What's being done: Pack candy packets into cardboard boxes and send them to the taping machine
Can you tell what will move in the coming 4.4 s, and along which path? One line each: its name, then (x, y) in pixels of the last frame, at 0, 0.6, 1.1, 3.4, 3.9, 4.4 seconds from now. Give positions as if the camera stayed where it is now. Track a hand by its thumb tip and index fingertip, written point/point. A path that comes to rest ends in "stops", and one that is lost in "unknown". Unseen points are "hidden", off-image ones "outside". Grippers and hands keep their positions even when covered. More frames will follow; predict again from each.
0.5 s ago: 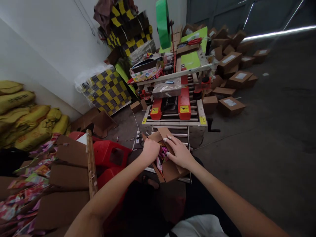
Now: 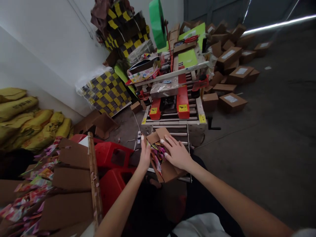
cardboard box of candy packets: hidden hidden hidden outside (136, 176) (165, 150)
left hand: (146, 143)/(142, 134) (166, 145)/(164, 136) (155, 145)/(153, 137) unknown
right hand: (167, 153)/(161, 141) (164, 156)/(162, 141) (164, 154)/(161, 143) outside (159, 170)/(164, 169) (183, 145)/(185, 142)

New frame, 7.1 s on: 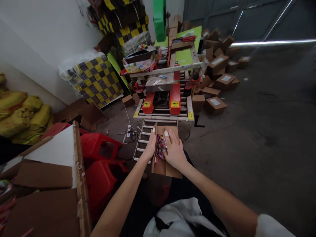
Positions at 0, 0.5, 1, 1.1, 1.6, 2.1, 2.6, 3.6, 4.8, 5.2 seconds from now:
cardboard box of candy packets: (165, 151) (167, 150) (165, 150) (166, 150) (167, 148) (168, 148) (166, 143) (158, 102) hidden hidden
left hand: (155, 134)/(155, 129) (157, 135)/(157, 128) (161, 137)/(159, 130) (161, 138)/(159, 130) (164, 139)/(160, 130) (166, 141)/(163, 132) (162, 134)/(160, 127) (136, 170)/(138, 167) unknown
right hand: (166, 148)/(164, 134) (164, 149)/(157, 145) (166, 150)/(164, 142) (167, 149)/(164, 147) (175, 144)/(170, 143) (176, 143)/(179, 132) (169, 137)/(171, 127) (157, 175)/(154, 172) outside unknown

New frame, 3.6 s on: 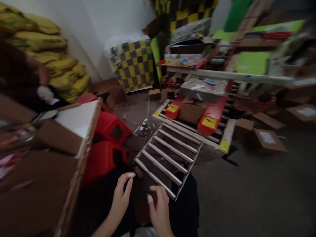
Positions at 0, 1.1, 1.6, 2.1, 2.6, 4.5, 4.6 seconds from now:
cardboard box of candy packets: hidden outside outside (145, 185) (177, 164) (170, 168) (173, 166)
right hand: (152, 195)/(150, 190) outside unknown

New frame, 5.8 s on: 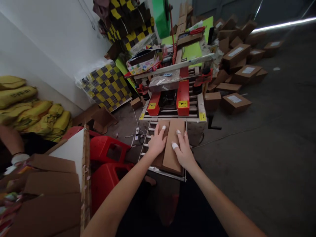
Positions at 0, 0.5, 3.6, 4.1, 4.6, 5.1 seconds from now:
cardboard box of candy packets: (168, 145) (169, 137) hidden hidden hidden hidden
cardboard box of candy packets: hidden hidden (150, 143) (155, 142) (154, 158) (158, 150)
left hand: (165, 136)/(164, 126) (160, 132)/(161, 124) (154, 146)/(151, 134) (160, 145)/(151, 135) (142, 150)/(140, 138) (156, 142)/(157, 143)
right hand: (173, 142)/(176, 131) (166, 161)/(159, 142) unknown

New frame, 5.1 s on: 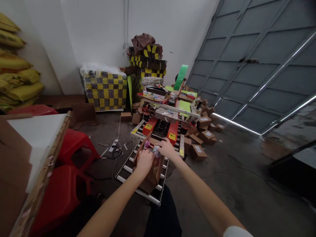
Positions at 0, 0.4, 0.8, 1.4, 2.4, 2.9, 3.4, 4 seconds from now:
left hand: (153, 156)/(151, 157) (155, 155)/(155, 147) (153, 153)/(156, 147) (147, 138)/(150, 142) (154, 158)/(159, 153) (154, 159)/(158, 154) (154, 159)/(157, 157) (155, 162)/(157, 158)
right hand: (157, 145)/(156, 144) (162, 145)/(161, 137) (154, 155)/(157, 147) (153, 156)/(155, 147) (166, 157)/(168, 143) unknown

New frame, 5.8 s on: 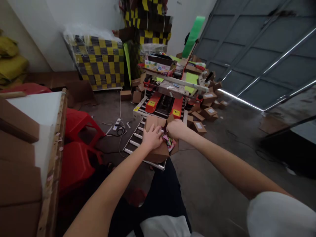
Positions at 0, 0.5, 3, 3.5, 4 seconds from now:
cardboard box of candy packets: hidden hidden (139, 151) (149, 142) (157, 135)
left hand: (162, 139)/(163, 133) (155, 132)/(153, 121) unknown
right hand: (171, 131)/(169, 130) (153, 132)/(156, 126) (166, 155)/(169, 153) (207, 135)/(188, 128) (179, 129)/(174, 123)

